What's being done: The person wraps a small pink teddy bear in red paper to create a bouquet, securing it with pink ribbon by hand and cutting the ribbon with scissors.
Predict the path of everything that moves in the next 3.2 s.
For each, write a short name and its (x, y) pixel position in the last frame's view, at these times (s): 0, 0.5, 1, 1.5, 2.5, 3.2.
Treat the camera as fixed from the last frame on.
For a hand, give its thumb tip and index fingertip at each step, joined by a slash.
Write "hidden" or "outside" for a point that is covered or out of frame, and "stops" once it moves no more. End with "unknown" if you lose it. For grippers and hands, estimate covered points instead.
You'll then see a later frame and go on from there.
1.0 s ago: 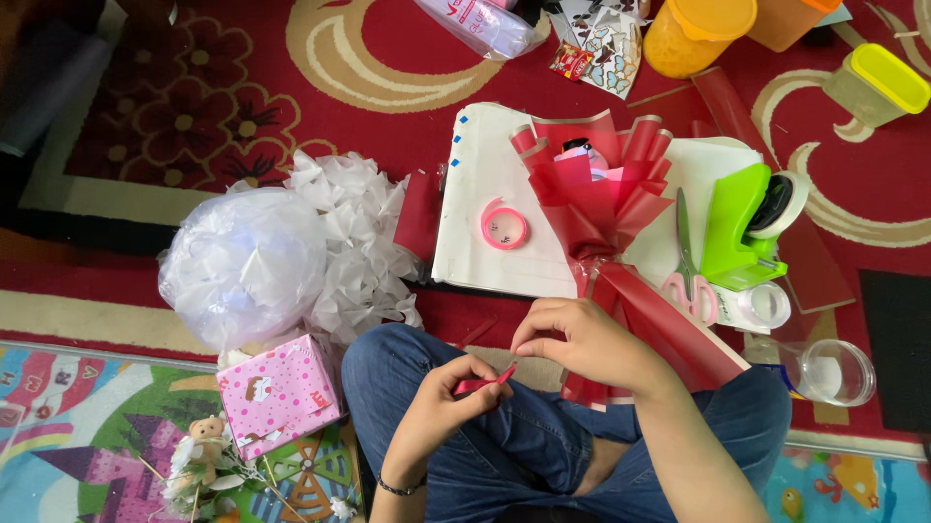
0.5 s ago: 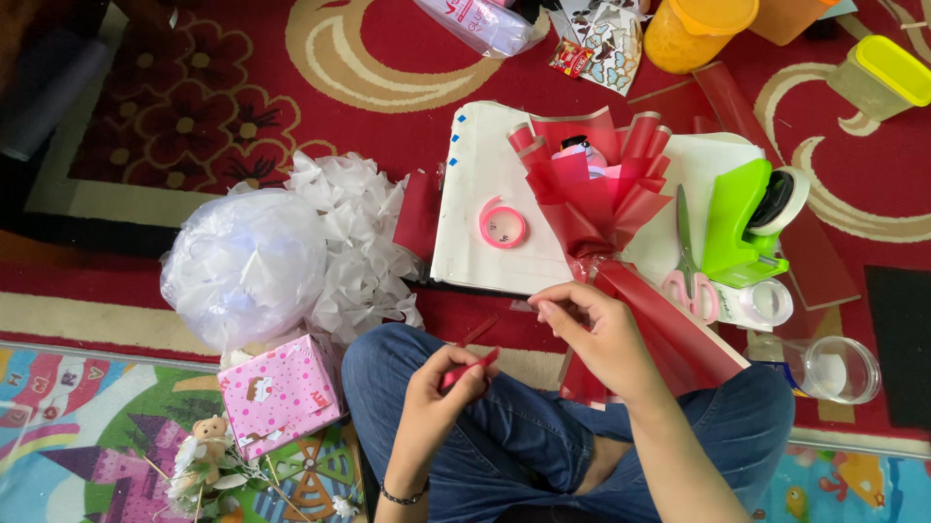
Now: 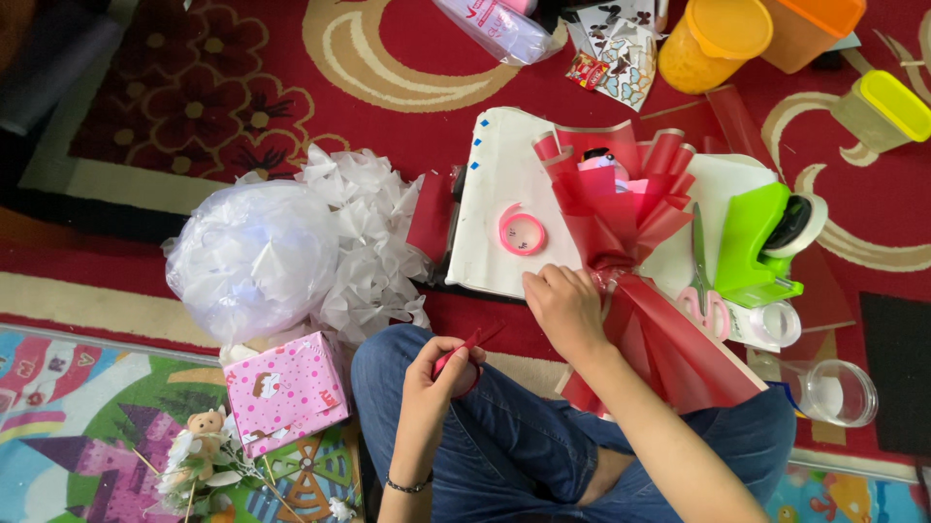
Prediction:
red ribbon roll: (458, 372) (452, 362) (468, 366) (541, 409) (572, 408) (550, 384)
left hand: (466, 356)/(473, 361) (457, 345)/(466, 350) (475, 349)/(485, 359) (566, 415)/(570, 417) (615, 443)/(606, 394) (578, 419)/(564, 371)
right hand: (535, 289)/(538, 300) (523, 313)/(520, 300) (530, 347)/(529, 323) (578, 399)/(565, 373) (673, 392)/(664, 391) (692, 365)/(698, 378)

